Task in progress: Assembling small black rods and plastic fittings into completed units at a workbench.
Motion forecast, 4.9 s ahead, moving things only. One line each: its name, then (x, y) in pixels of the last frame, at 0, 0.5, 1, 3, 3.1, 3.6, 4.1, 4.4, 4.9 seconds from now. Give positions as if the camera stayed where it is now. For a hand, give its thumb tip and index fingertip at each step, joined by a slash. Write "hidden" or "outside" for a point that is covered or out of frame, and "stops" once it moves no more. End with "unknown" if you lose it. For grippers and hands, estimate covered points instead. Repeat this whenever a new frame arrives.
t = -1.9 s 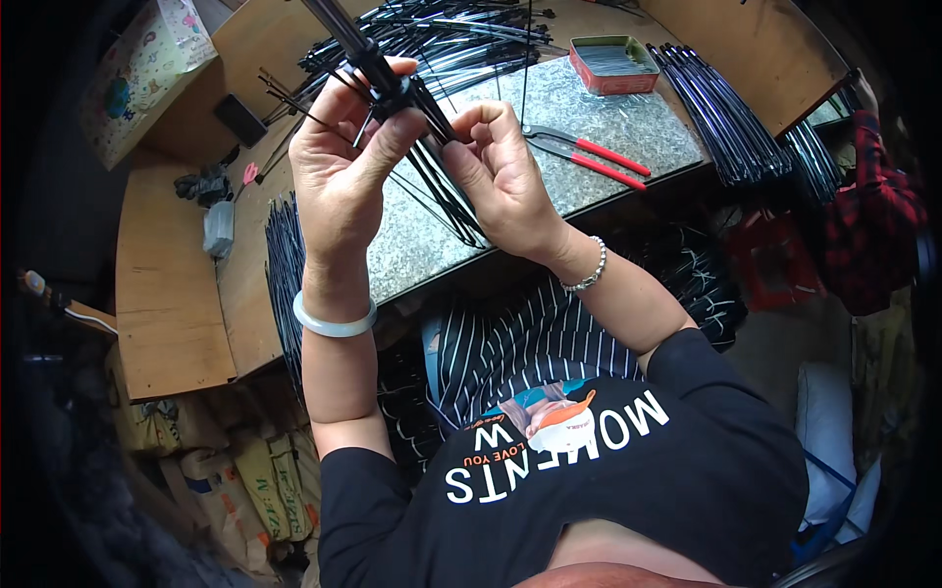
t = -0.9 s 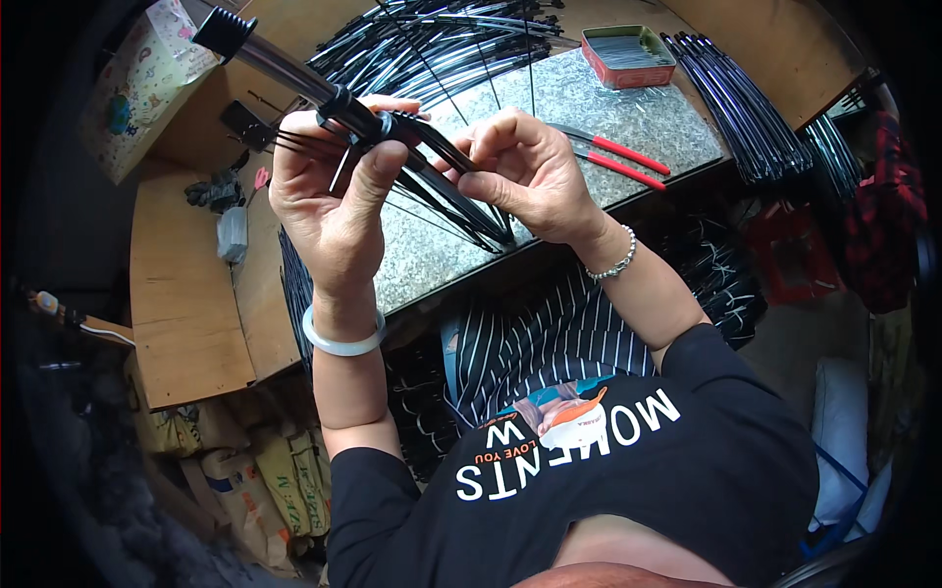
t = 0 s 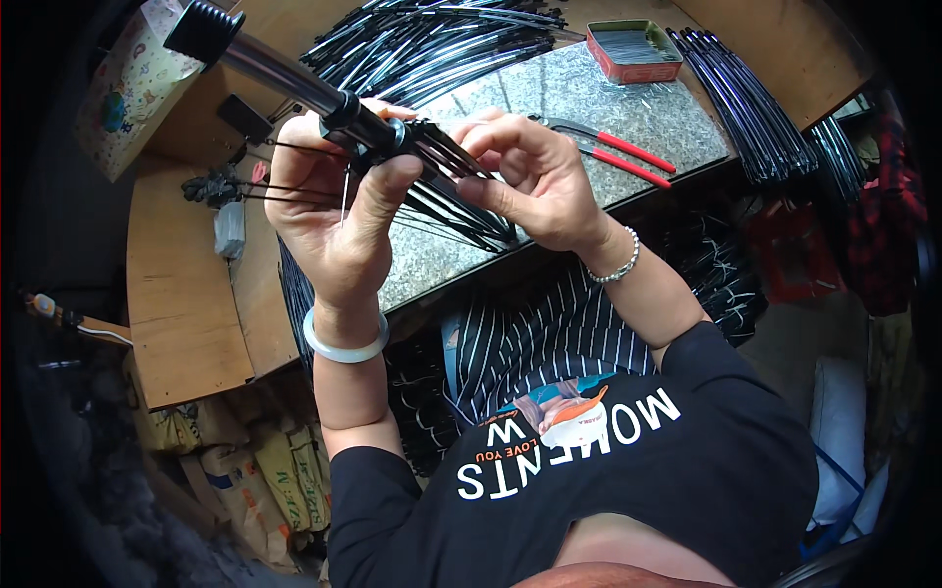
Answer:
black folding umbrella frame with metal shaft: (395, 150) (397, 148) (393, 143) (410, 161) (411, 160) (400, 168) (406, 182) stops
left hand: (409, 164)/(361, 133) (402, 157)/(369, 104) (411, 146)/(346, 132) (431, 173)/(393, 103) (431, 170)/(392, 101) (393, 169)/(362, 94) (433, 181)/(383, 114) (423, 177)/(379, 102) (432, 193)/(394, 108)
right hand: (464, 195)/(451, 155) (471, 192)/(454, 152) (462, 184)/(443, 144) (449, 214)/(453, 189) (448, 213)/(452, 186) (444, 209)/(441, 179) (446, 220)/(454, 182) (447, 225)/(453, 183) (452, 230)/(456, 197)

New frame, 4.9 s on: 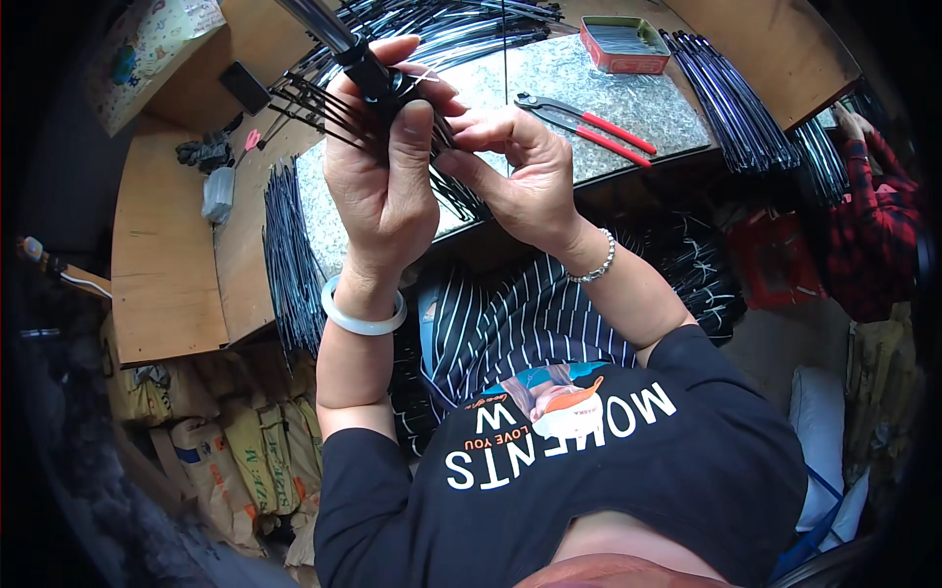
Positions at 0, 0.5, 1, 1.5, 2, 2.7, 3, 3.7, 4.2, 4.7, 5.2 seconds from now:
black folding umbrella frame with metal shaft: (400, 112) (399, 114) (372, 234) (438, 286) (465, 309) (429, 265) (415, 258) (413, 252) (409, 276) (407, 276) (416, 270)
red-handled pincers: (587, 125) (587, 125) (587, 125) (587, 125) (587, 125) (579, 113) (582, 118) (545, 243) (550, 320) (538, 283) (533, 287)
left hand: (429, 107)/(404, 38) (434, 93)/(396, 34) (410, 224)/(356, 158) (492, 272)/(493, 235) (511, 288)/(497, 238) (468, 237)/(471, 206) (453, 228)/(455, 198) (445, 224)/(444, 191) (458, 248)/(466, 212) (456, 253)/(463, 217) (459, 246)/(471, 219)
right hand: (441, 168)/(448, 138) (439, 167)/(449, 138) (498, 276)/(532, 231) (521, 328)/(504, 301) (484, 336)/(497, 296) (591, 124)/(604, 108) (588, 130)/(599, 115) (587, 253)/(577, 231) (585, 319)/(581, 280) (578, 328)/(556, 275) (570, 313)/(531, 258)

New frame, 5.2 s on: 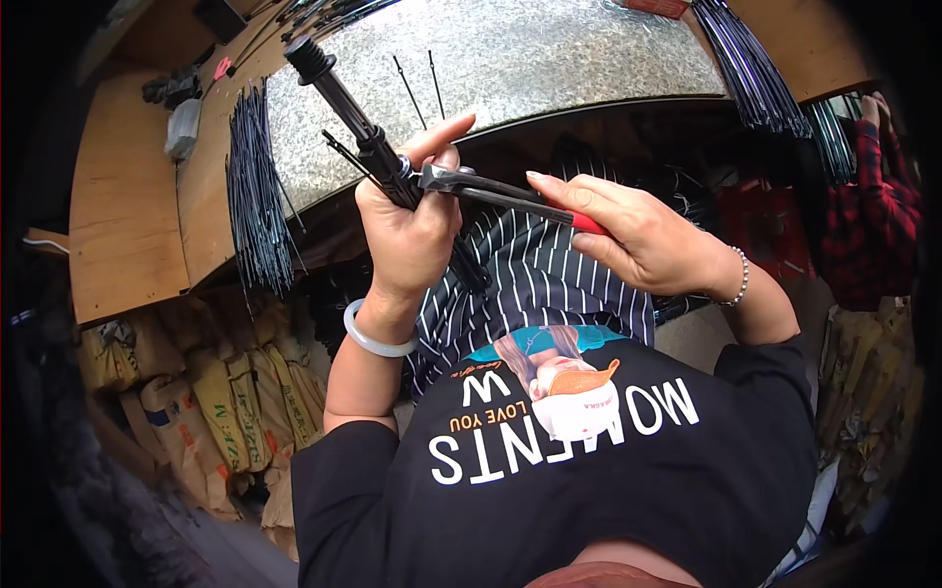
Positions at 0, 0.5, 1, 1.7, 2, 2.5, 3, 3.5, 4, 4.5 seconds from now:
black folding umbrella frame with metal shaft: (397, 179) (428, 175) (392, 163) (692, 108) (744, 32) hidden hidden hidden hidden hidden
red-handled pincers: (542, 204) (561, 188) (615, 52) (627, 61) (627, 61) (627, 61) (623, 69) (617, 66) stops
left hand: (453, 152)/(469, 123) (467, 145)/(472, 101) (383, 95)/(405, 52) (462, 183)/(400, 104) (479, 198)/(454, 132) (471, 268)/(475, 247) (455, 272)/(453, 264) (453, 272)/(452, 265) (456, 277)/(455, 265) (456, 282)/(455, 276)
right hand: (578, 243)/(538, 173) (590, 220)/(598, 192) (596, 90)/(602, 58) (654, 115)/(641, 106) (723, 59)/(725, 67) (722, 89)/(739, 84) (563, 67)/(573, 62) (559, 68)/(573, 75) (563, 69)/(575, 76) (567, 73)/(579, 81)

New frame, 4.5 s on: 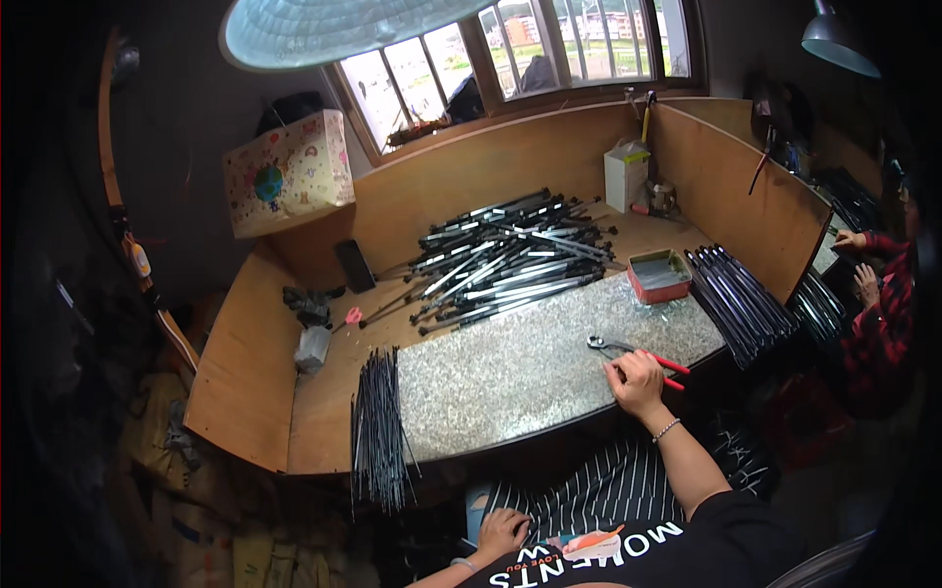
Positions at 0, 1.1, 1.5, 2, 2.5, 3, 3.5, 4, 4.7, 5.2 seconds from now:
large bundle of thin black ribs: (378, 426) (381, 424) (374, 421) (366, 408) (306, 362) (310, 378) (359, 408) (384, 415) stops
left hand: (527, 524)/(526, 520) (386, 402)/(344, 398) (392, 413)/(343, 395) (379, 425)/(340, 391) (339, 363)/(302, 331) (365, 381)/(328, 365) (380, 395)/(355, 378) (395, 392)/(354, 379) (376, 394)/(362, 389) (365, 382)/(348, 382)
right hand: (606, 368)/(614, 371) (608, 357)/(615, 359) (572, 365)/(577, 362) (374, 410)/(384, 418) (276, 353)/(302, 302) (298, 409)/(310, 346) (477, 368)/(481, 343) (562, 358)/(569, 344) (554, 361)/(557, 361) (553, 353)/(559, 348)

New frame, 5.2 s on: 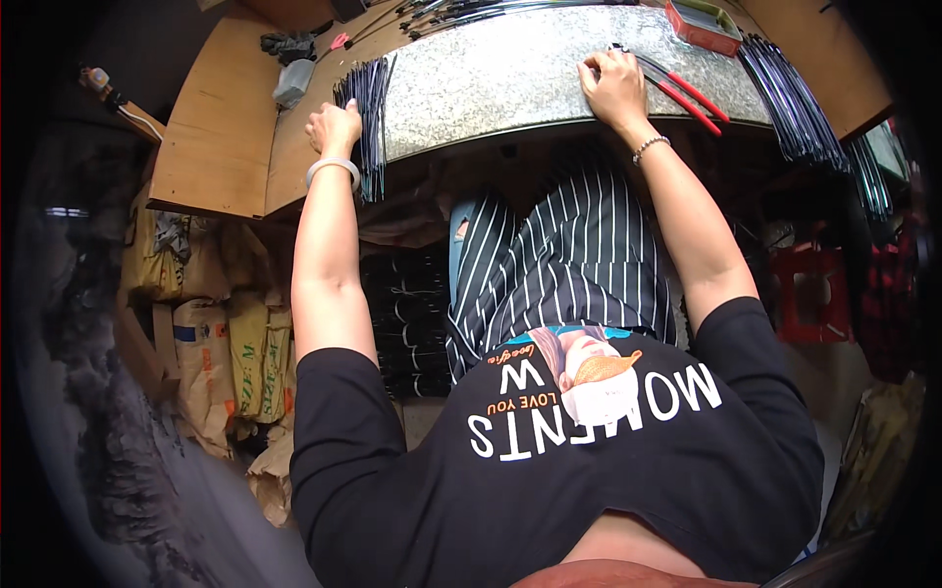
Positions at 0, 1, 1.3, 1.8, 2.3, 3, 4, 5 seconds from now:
red-handled pincers: (670, 85) (670, 85) (670, 85) (670, 85) (670, 85) (670, 85) (699, 81) (709, 81)
small bunch of hinged black ribs: hidden (317, 118) (316, 115) (290, 104) (255, 59) outside (513, 114) (515, 116)
left hand: (347, 101)/(327, 107) (321, 133)/(312, 144) (318, 123)/(309, 132) (295, 112)/(284, 121) (266, 63)/(255, 74) (525, 58)/(509, 38) (511, 154)/(531, 170) (512, 153)/(529, 173)
right hand: (580, 65)/(589, 65) (567, 69)/(575, 72) (578, 71)/(586, 74) (580, 72)/(589, 75) (504, 83)/(521, 44) (432, 3)/(451, 8) (661, 74)/(680, 56) (655, 90)/(631, 75)

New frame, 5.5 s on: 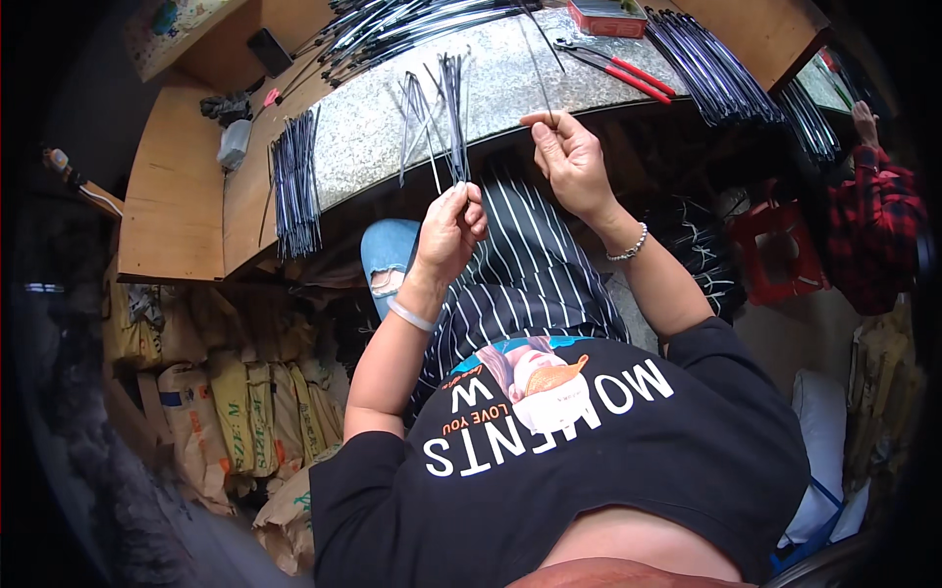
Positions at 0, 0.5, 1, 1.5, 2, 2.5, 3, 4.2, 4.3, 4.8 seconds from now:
small bunch of hinged black ribs: (453, 147) (478, 128) (488, 93) (467, 103) (426, 103) (404, 65) (391, 60) (472, 6) (457, 17) (468, 18)
single thin black rib: (537, 71) hidden hidden hidden hidden hidden (544, 88) (323, 132) (307, 138) (307, 138)
left hand: (459, 184)/(477, 198) (526, 224)/(532, 241) (429, 246)/(423, 237) (395, 215)/(343, 182) (413, 49)/(304, 0) (341, 14)/outside (343, 9)/outside (319, 69)/(282, 52) (291, 128)/(273, 129) (268, 157)/(273, 167)
right hand: (535, 129)/(520, 125) (488, 152)/(477, 147) (520, 128)/(501, 127) (533, 143)/(509, 137) (537, 164)/(498, 162) (538, 149)/(516, 146) (594, 122)/(587, 106) (502, 48)/(470, 43) (486, 45)/(450, 41) (472, 32)/(442, 26)

